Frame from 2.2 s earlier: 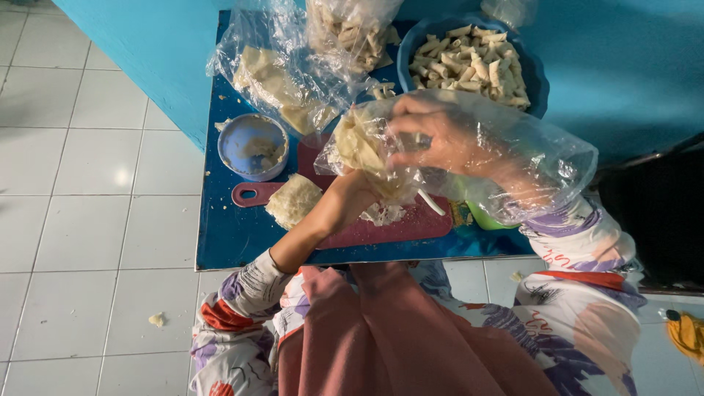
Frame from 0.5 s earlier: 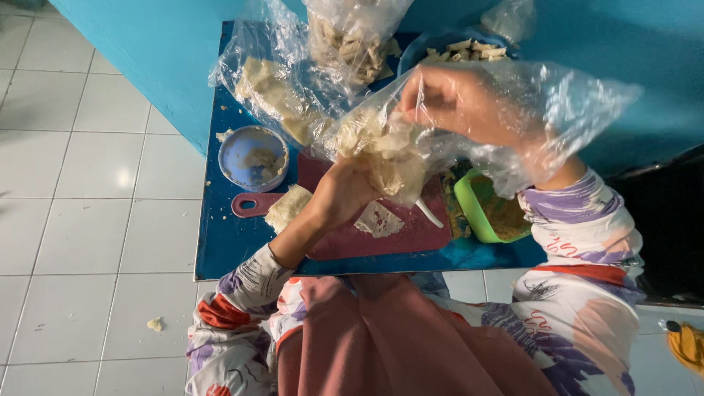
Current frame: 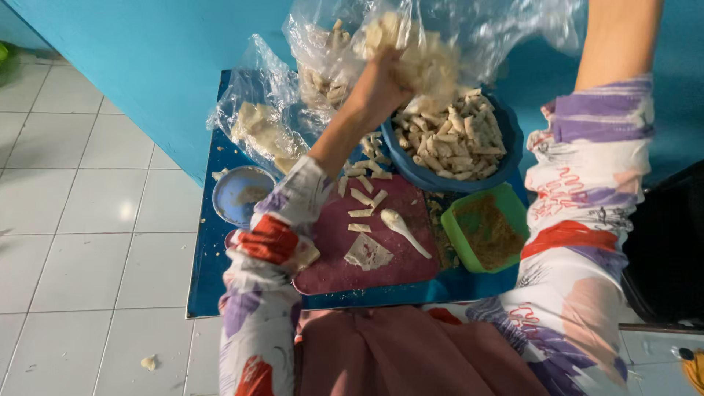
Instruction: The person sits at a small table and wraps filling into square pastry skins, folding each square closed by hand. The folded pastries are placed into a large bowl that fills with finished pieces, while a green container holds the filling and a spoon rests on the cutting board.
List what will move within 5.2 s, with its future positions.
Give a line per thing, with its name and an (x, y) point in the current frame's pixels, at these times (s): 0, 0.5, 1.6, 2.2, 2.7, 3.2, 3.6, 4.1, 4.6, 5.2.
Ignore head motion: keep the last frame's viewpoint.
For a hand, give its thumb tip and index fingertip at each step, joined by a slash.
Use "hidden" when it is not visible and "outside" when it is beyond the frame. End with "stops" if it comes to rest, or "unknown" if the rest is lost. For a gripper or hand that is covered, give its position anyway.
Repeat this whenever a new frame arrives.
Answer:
torn piece of pastry skin: hidden (447, 47) (367, 238) (362, 231) (386, 231) (394, 250) (376, 251) (379, 243) (371, 251) (370, 257)
left hand: (413, 14)/(434, 38) (407, 100)/(413, 57) (352, 219)/(357, 212) (352, 216)/(352, 217) (330, 197)/(335, 195) (331, 197)/(331, 192) (375, 141)/(363, 113) (349, 233)/(352, 222) (348, 268)/(363, 243) (342, 251)/(355, 230)
right hand: (474, 25)/(458, 31) (474, 27)/(460, 27) (378, 225)/(368, 212) (373, 218)/(368, 211) (386, 222)/(384, 213) (387, 233)/(388, 228) (374, 238)/(371, 232) (379, 228)/(376, 220) (366, 236)/(367, 227) (373, 234)/(375, 229)

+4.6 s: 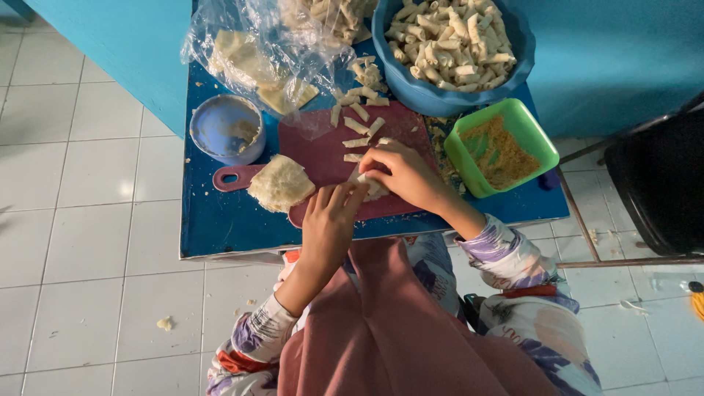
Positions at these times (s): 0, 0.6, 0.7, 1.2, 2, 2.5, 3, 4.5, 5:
white plastic spoon: (387, 142) (387, 142) (387, 142) (387, 142) (387, 142) (387, 142) (386, 151) (409, 163) (409, 163)
left hand: (349, 211)/(363, 184) (340, 192)/(353, 168) (339, 168)/(349, 149) (358, 124)/(364, 112) (370, 117)/(370, 109) (351, 173)/(351, 166) (349, 189)/(357, 165) (357, 204)/(361, 182) (355, 208)/(361, 186)
right hand: (365, 178)/(365, 168) (372, 172)/(374, 166) (363, 188)/(364, 179) (334, 258)/(321, 256) (329, 262)/(322, 256) (390, 167)/(383, 153) (403, 165)/(395, 151) (483, 138)/(487, 141) (484, 175)/(484, 169)

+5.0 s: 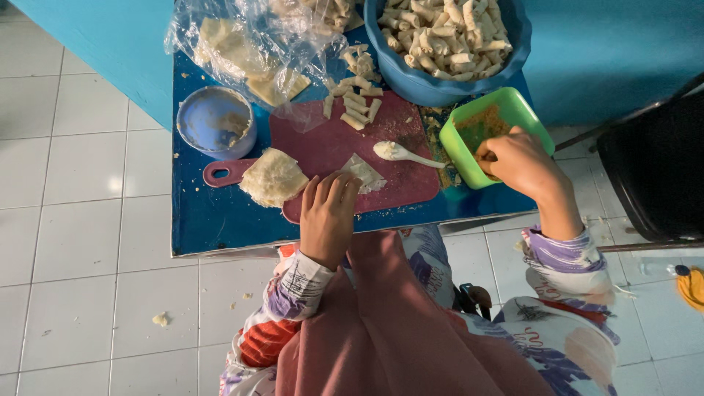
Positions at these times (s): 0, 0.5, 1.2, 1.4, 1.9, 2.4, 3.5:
left hand: (350, 200)/(356, 178) (349, 198)/(353, 178) (351, 194)/(354, 171) (340, 190)/(334, 175) (347, 184)/(334, 179) (343, 186)/(336, 181) (361, 188)/(345, 169)
right hand: (479, 165)/(479, 158) (492, 156)/(486, 156) (496, 152)/(497, 152) (503, 143)/(506, 142) (361, 174)/(365, 170) (361, 185)/(353, 174) (384, 179)/(388, 170)

